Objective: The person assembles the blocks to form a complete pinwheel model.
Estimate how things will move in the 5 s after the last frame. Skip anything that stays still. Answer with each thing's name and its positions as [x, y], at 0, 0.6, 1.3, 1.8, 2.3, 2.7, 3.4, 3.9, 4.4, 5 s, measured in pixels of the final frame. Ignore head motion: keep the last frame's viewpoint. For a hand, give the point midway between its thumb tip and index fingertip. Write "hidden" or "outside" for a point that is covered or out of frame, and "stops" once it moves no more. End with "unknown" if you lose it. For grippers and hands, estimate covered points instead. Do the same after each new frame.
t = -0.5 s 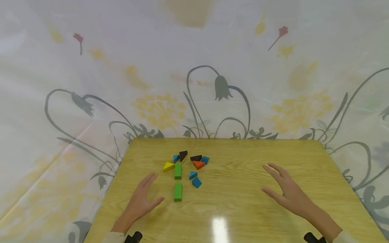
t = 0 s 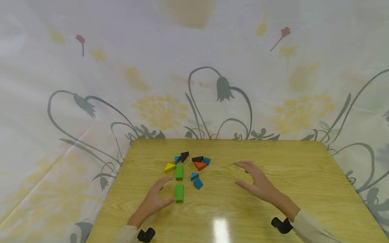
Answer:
green rectangular block: [179, 193] [179, 193] [183, 196] [185, 201] [201, 211] [217, 218] [224, 216] stops
green rectangular block: [179, 172] [179, 172] [179, 172] [179, 172] [181, 170] [184, 170] [199, 163] [211, 162] [224, 168] [231, 178]
left hand: [176, 187] [183, 190] [186, 193] [189, 198] [204, 208] [221, 215] [229, 213] stops
right hand: [235, 171] [209, 167] [187, 166] [179, 171] [181, 169] [184, 167] [197, 162] [209, 161] [224, 167] [230, 176]

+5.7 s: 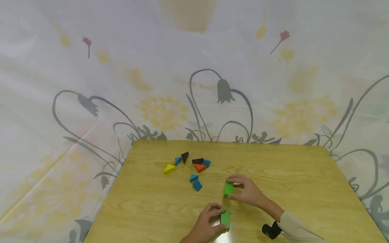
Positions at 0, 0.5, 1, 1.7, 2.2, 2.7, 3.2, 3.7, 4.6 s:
green rectangular block: [229, 190] [227, 198] [226, 202] stops
small blue triangular block: [198, 186] [198, 186] [198, 186] [198, 186] [198, 186] [198, 186] [196, 184] [204, 184] [211, 184]
left hand: [228, 216] [228, 217] [227, 217] [226, 216] [222, 208] [201, 188] [200, 184] [204, 184] [213, 182]
right hand: [227, 187] [227, 195] [225, 199] [225, 207] [225, 209] stops

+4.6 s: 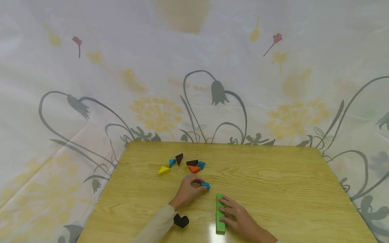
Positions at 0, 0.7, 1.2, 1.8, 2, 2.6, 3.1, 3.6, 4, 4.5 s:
small blue triangular block: [205, 186] [214, 187] [218, 189] stops
left hand: [207, 184] [213, 181] [218, 183] [220, 185] [221, 186] [221, 186] [215, 181] [203, 171] [197, 167] [199, 168]

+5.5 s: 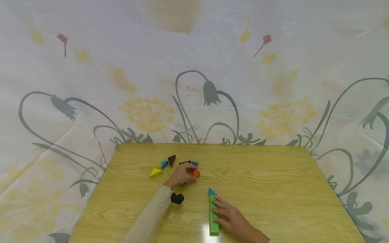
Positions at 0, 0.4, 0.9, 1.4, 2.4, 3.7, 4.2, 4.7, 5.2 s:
red-orange triangular block: [196, 173] [197, 174] [201, 175] [202, 174] [216, 178] [219, 190] stops
left hand: [199, 173] [202, 173] [203, 174] [206, 173] [219, 178] [221, 188] [219, 188] [216, 184] [203, 176]

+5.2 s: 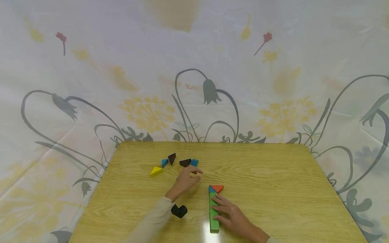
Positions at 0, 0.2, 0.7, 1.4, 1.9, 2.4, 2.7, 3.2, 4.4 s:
small blue triangular block: [181, 179] [181, 179] [181, 179] [181, 179] [183, 178] [193, 175] [198, 173] [205, 175] [214, 182]
left hand: [203, 174] [199, 173] [190, 175] [188, 178] [188, 176] [196, 174] [201, 172] [208, 174] [216, 179]

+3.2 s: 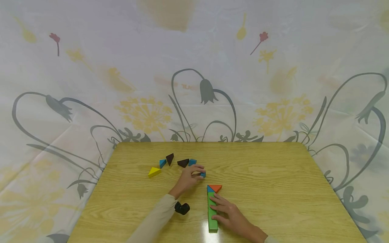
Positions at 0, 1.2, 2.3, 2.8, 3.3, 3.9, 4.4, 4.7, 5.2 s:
small blue triangular block: [203, 175] [212, 181] stops
left hand: [206, 174] [214, 179] [215, 182] [215, 182] [213, 180] [205, 175] [194, 169] [189, 164] [188, 161]

